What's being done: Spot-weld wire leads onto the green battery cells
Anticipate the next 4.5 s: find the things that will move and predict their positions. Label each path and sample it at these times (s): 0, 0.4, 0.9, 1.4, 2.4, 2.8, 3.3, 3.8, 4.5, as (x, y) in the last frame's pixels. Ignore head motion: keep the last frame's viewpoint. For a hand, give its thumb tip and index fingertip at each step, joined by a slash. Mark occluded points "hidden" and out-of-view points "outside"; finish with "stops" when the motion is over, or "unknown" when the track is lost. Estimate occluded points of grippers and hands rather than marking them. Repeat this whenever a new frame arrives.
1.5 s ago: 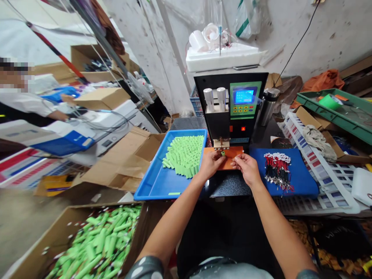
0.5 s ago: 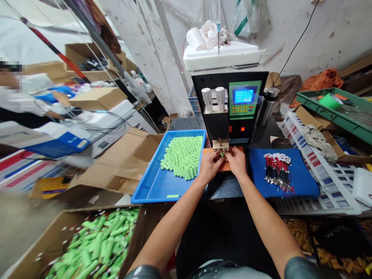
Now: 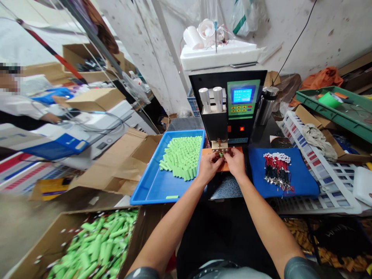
red and black wire lead: (226, 152) (225, 152) (228, 154) (230, 166) (229, 165) (228, 159) (226, 153) stops
right hand: (224, 152)/(224, 154) (223, 152)/(224, 154) (228, 155)/(227, 157) (222, 174)/(225, 176) (230, 165)/(232, 168) (229, 159)/(230, 161) (224, 151)/(225, 153) stops

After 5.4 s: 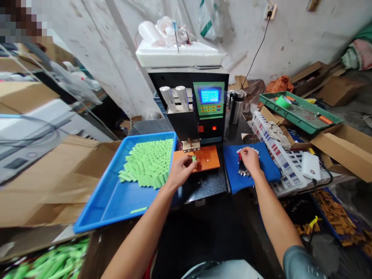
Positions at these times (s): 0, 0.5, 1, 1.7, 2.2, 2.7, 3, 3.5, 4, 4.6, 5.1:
green battery cell: (194, 159) (174, 176) (171, 175) (113, 203) hidden hidden hidden hidden hidden hidden hidden
red and black wire lead: (201, 162) (185, 164) (183, 164) (137, 193) hidden hidden hidden hidden hidden hidden hidden
red and black wire lead: hidden hidden (250, 156) (264, 144) (252, 142) (241, 153) (219, 166) (201, 173) (205, 180) (209, 182) (211, 168)
green battery cell: hidden hidden hidden hidden hidden hidden hidden hidden hidden (144, 181) (177, 160)
left hand: (198, 161)/(194, 166) (179, 178)/(177, 178) (177, 178)/(175, 176) (115, 205)/(114, 204) unknown
right hand: (242, 152)/(240, 154) (249, 156)/(250, 159) (250, 156)/(250, 158) (255, 143)/(256, 146) (253, 138)/(257, 142) (241, 145)/(243, 151) (220, 156)/(222, 161) (200, 175)/(202, 176) (200, 180)/(203, 181) (203, 181)/(206, 184) (210, 162)/(212, 164)

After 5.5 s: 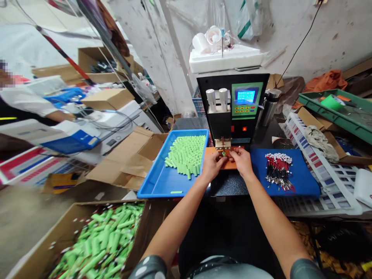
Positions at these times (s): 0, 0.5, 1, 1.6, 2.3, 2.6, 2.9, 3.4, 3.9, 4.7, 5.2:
red and black wire lead: (231, 152) (229, 151) (229, 151) (229, 151) (232, 161) (234, 162) (234, 163) (231, 166) (230, 156) (229, 151) (228, 152)
left hand: (226, 157)/(226, 155) (225, 157)/(226, 154) (225, 157)/(226, 155) (225, 157)/(226, 154) (228, 160)/(228, 162) (231, 163)/(231, 163) (232, 164)/(231, 162) (230, 165)/(228, 158) (227, 159)/(227, 161) (226, 157)/(227, 154) (226, 157)/(227, 155)
right hand: (229, 150)/(231, 153) (227, 150)/(227, 152) (226, 150)/(226, 153) (226, 151)/(227, 154) (230, 169)/(231, 168) (229, 172)/(229, 171) (228, 175)/(230, 177) (233, 166)/(234, 169) (229, 151)/(232, 154) (226, 150)/(227, 152) (227, 150)/(227, 152)

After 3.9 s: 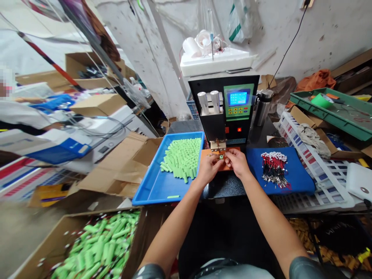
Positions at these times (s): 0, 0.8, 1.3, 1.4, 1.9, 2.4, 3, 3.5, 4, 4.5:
red and black wire lead: (226, 157) (224, 152) (223, 153) (224, 152) (224, 153) (225, 157) (216, 177) hidden hidden hidden
green battery cell: (221, 157) (220, 155) (219, 154) (220, 154) (220, 154) (219, 155) (205, 177) hidden hidden hidden
red and black wire lead: hidden hidden hidden hidden hidden hidden hidden (283, 153) (262, 162) (234, 166)
left hand: (223, 160)/(223, 162) (222, 158)/(222, 155) (222, 158)/(222, 156) (221, 158)/(222, 157) (221, 158)/(222, 157) (223, 158)/(222, 158) (210, 181)/(208, 179) unknown
right hand: (224, 152)/(227, 155) (222, 151)/(222, 153) (222, 151)/(223, 153) (222, 151)/(222, 153) (222, 151)/(223, 154) (225, 155)/(225, 159) (273, 163)/(271, 163) (282, 149)/(282, 150) (257, 157)/(259, 159) (233, 165)/(235, 166)

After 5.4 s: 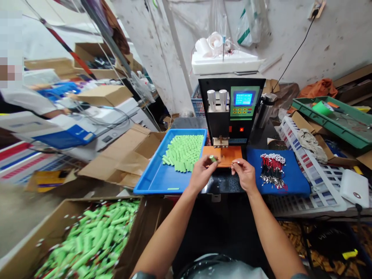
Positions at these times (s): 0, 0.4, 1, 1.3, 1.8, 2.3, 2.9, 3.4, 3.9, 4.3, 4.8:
red and black wire lead: (235, 163) (233, 163) (235, 163) (234, 164) (233, 165) (233, 166) (229, 155) (230, 151) (228, 149) stops
green battery cell: (213, 159) (218, 163) (218, 167) (219, 169) (218, 170) (216, 166) (216, 154) (222, 152) stops
left hand: (218, 162)/(217, 160) (227, 162)/(225, 169) (226, 166)/(226, 165) (229, 170)/(228, 173) (229, 167)/(226, 175) (228, 165)/(226, 170) (218, 156)/(218, 156) (224, 156)/(225, 152) stops
right hand: (233, 164)/(233, 163) (233, 165)/(232, 164) (235, 162)/(234, 164) (233, 164)/(232, 166) (233, 166)/(232, 166) (234, 165)/(231, 164) (227, 152)/(229, 154) (227, 148)/(229, 152) (226, 148)/(226, 152) (224, 148)/(225, 150) (224, 149)/(223, 151)

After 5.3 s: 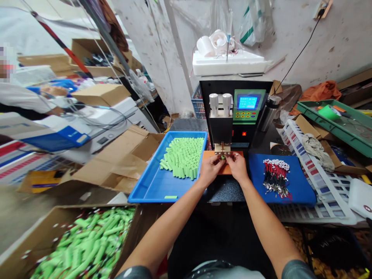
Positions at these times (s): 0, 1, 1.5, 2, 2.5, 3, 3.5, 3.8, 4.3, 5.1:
red and black wire lead: (228, 155) (228, 156) (227, 156) (230, 159) (230, 170) (230, 172) (227, 176) (229, 170) (227, 158) (227, 157)
green battery cell: (223, 157) (223, 158) (222, 157) (223, 160) (225, 163) (227, 166) (223, 169) (222, 164) (222, 159) (223, 158)
left hand: (224, 161)/(226, 157) (225, 161)/(226, 157) (224, 161)/(225, 156) (228, 164)/(227, 163) (228, 163)/(227, 164) (231, 167)/(229, 166) (225, 167)/(225, 164) (227, 169)/(225, 160) (224, 162)/(226, 161) (224, 162)/(225, 161)
right hand: (226, 155)/(225, 157) (225, 155)/(224, 157) (224, 156)/(224, 156) (229, 161)/(230, 159) (231, 172)/(231, 173) (224, 176)/(226, 179) (229, 177)/(229, 179) (232, 171)/(232, 172) (228, 157)/(230, 160) (225, 154)/(226, 160)

